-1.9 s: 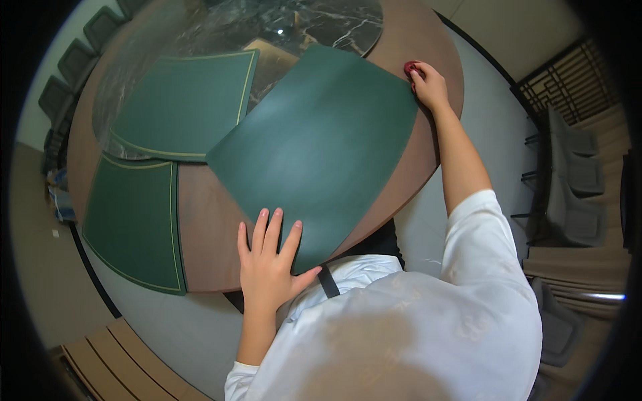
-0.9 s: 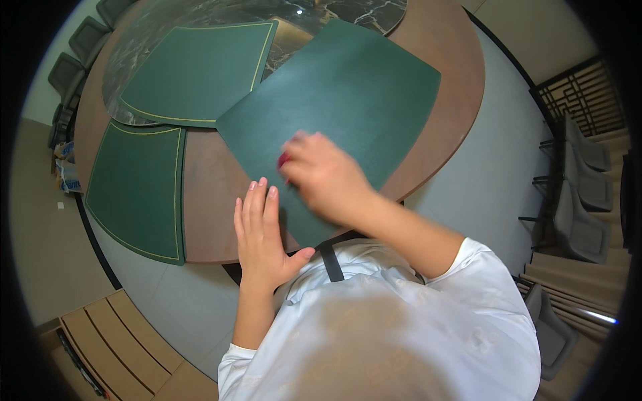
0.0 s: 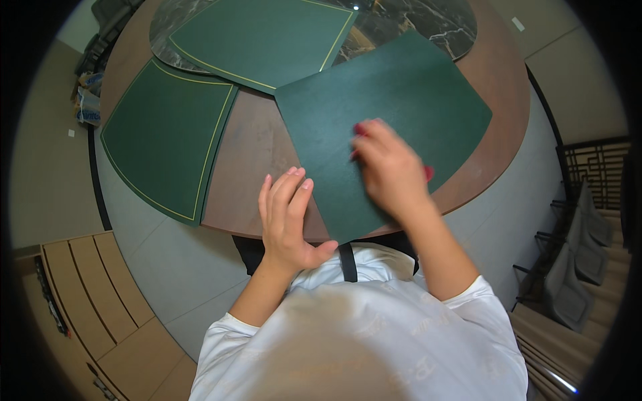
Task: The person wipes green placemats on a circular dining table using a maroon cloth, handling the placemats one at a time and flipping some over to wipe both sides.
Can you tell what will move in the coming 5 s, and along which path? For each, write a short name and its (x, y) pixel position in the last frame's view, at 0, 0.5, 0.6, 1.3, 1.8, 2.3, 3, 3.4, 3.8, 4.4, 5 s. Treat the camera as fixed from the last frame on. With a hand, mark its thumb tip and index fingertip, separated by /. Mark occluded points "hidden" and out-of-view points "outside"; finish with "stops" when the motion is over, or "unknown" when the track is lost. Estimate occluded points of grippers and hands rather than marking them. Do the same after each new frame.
maroon cloth: (361, 132) (299, 157) (288, 144) (288, 118) (338, 207) (280, 99) (394, 151) (288, 106) (404, 61) (336, 100) (445, 67)
left hand: (341, 242)/(307, 179) (346, 232)/(315, 180) (345, 232)/(313, 183) (329, 212)/(301, 179) (329, 225)/(315, 225) (313, 218)/(308, 213) (337, 220)/(330, 194) (339, 220)/(331, 178) (338, 219)/(329, 178) (338, 216)/(330, 177) (332, 214)/(326, 180)
right hand: (368, 158)/(360, 144) (310, 176)/(300, 163) (302, 159)/(292, 149) (297, 141)/(292, 131) (352, 222)/(339, 212) (287, 109)/(284, 104) (396, 144)/(392, 135) (297, 115)/(291, 107) (403, 45)/(398, 41) (346, 118)/(341, 114) (446, 71)/(446, 67)

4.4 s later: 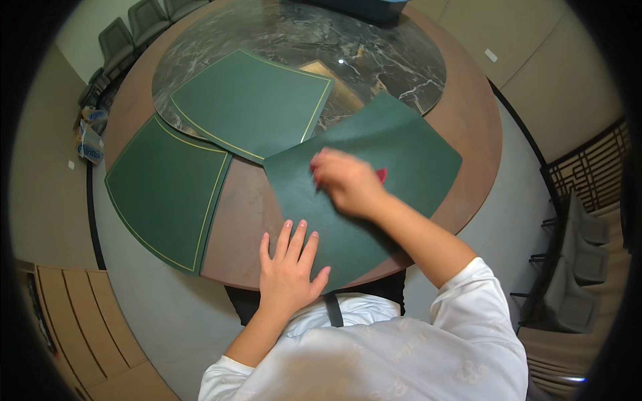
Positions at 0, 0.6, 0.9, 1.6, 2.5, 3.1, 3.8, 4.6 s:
maroon cloth: (317, 166) (416, 122) (421, 128) (415, 164) (404, 177) (340, 248) (278, 203) (399, 102)
left hand: (323, 270)/(313, 236) (317, 268)/(310, 239) (410, 318)/(439, 325) (428, 343)/(453, 357) outside (364, 386)/(349, 400) (333, 291)/(346, 285) (330, 259)/(326, 228)
right hand: (326, 183)/(321, 180) (417, 126)/(417, 122) (422, 134)/(421, 129) (420, 161)/(418, 159) (407, 176)/(405, 169) (351, 256)/(341, 247) (286, 215)/(283, 205) (399, 100)/(397, 97)

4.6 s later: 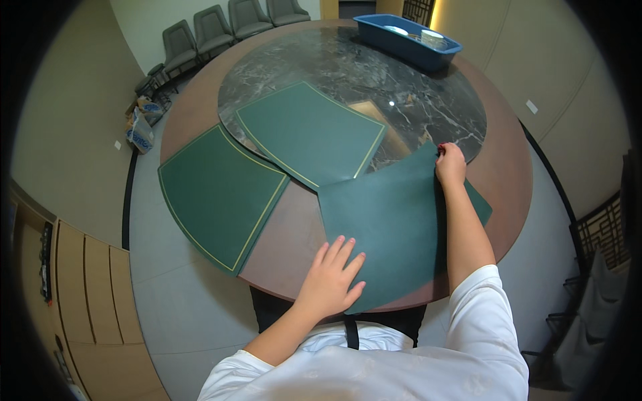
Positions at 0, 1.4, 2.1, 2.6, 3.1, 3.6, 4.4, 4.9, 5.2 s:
maroon cloth: (441, 151) (488, 196) (346, 280) (390, 294) (486, 242) (464, 176) (323, 268) (443, 162) (443, 163)
left hand: (360, 284)/(362, 256) (361, 281)/(362, 255) (326, 255)/(332, 233) (342, 299)/(342, 270) (354, 312)/(356, 303) (341, 313)/(344, 306) (344, 314)/(343, 307) (341, 312)/(345, 305) (353, 315)/(352, 296)
right hand: (442, 150)/(440, 147) (487, 197)/(489, 191) (352, 300)/(350, 290) (406, 279)/(394, 267) (496, 228)/(495, 217) (462, 180)/(465, 172) (330, 284)/(328, 274) (443, 170)/(442, 160) (440, 169)/(438, 162)

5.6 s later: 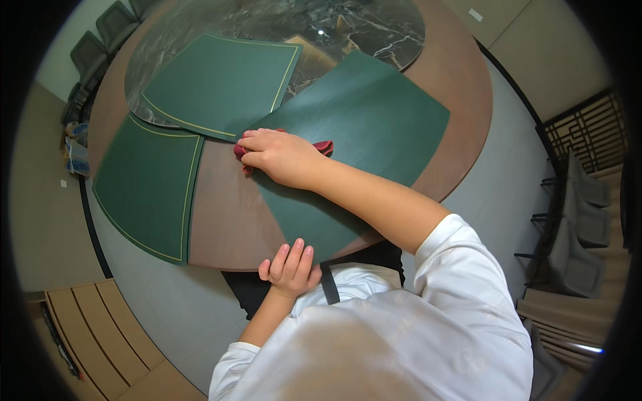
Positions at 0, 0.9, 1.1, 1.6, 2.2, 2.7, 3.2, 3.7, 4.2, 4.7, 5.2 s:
maroon cloth: (246, 153) (351, 63) (305, 92) (266, 158) (341, 264) (447, 186) (337, 251) (537, 210) (469, 194) (406, 127) (306, 212)
green placemat with gold border: (343, 147) (343, 147) (343, 147) (343, 147) (343, 147) (339, 153) (317, 183) (385, 144) (350, 184) (345, 187) (345, 187)
left hand: (315, 265)/(307, 246) (320, 263)/(315, 245) (321, 263)/(315, 245) (312, 259)/(313, 242) (325, 274)/(306, 264) (309, 256)/(313, 238) (304, 277)/(310, 273) (351, 304)/(342, 274) (324, 288)/(318, 253) (283, 242)/(259, 208) (269, 242)/(241, 210)
right hand: (256, 165)/(249, 161) (355, 68)/(350, 60) (318, 104)/(306, 95) (248, 177)/(240, 176) (357, 276)/(343, 272) (457, 177)/(452, 168) (340, 267)/(337, 248) (535, 155)/(512, 136) (482, 165)/(475, 172) (397, 137)/(402, 114) (281, 243)/(262, 227)

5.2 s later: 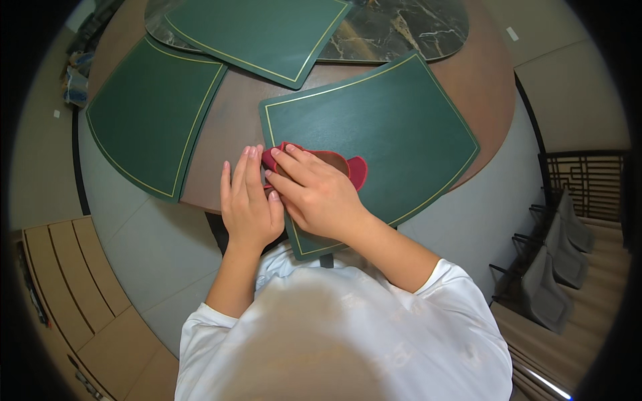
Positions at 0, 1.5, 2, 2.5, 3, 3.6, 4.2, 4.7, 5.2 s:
maroon cloth: (326, 165) (298, 129) (364, 168) (303, 155) (329, 166) (378, 66) (418, 46) (419, 56) (415, 137)
left hand: (276, 190)/(256, 149) (268, 186)/(247, 161) (262, 190)/(250, 171) (256, 184)/(249, 164) (263, 189)/(259, 170) (295, 190)/(293, 156) (295, 188)/(293, 154) (296, 189)/(294, 157) (293, 194)/(290, 162)
right hand: (290, 194)/(274, 172) (270, 162)/(257, 153) (378, 193)/(365, 174) (315, 183)/(303, 176) (344, 186)/(333, 170) (380, 80)/(377, 67) (418, 49)/(421, 42) (421, 76)/(418, 58) (397, 169)/(409, 145)

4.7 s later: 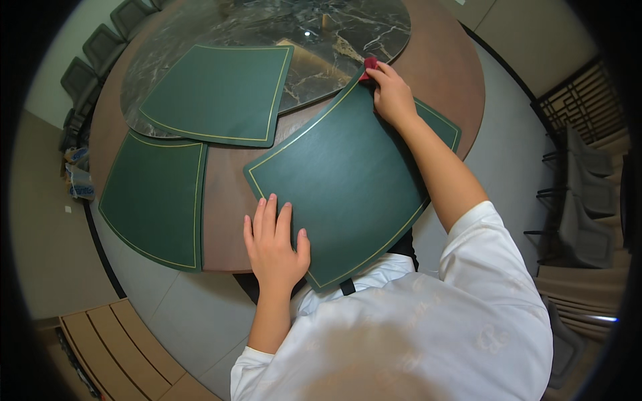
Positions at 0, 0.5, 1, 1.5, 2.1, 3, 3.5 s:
maroon cloth: (369, 68) (389, 148) (358, 113) (393, 82) (443, 120) (371, 179) (334, 141)
right hand: (378, 86)/(369, 71) (384, 183)/(387, 158) (364, 130)/(359, 118) (397, 94)/(392, 87) (444, 137)/(442, 128) (376, 207)/(367, 197) (341, 158)/(334, 143)

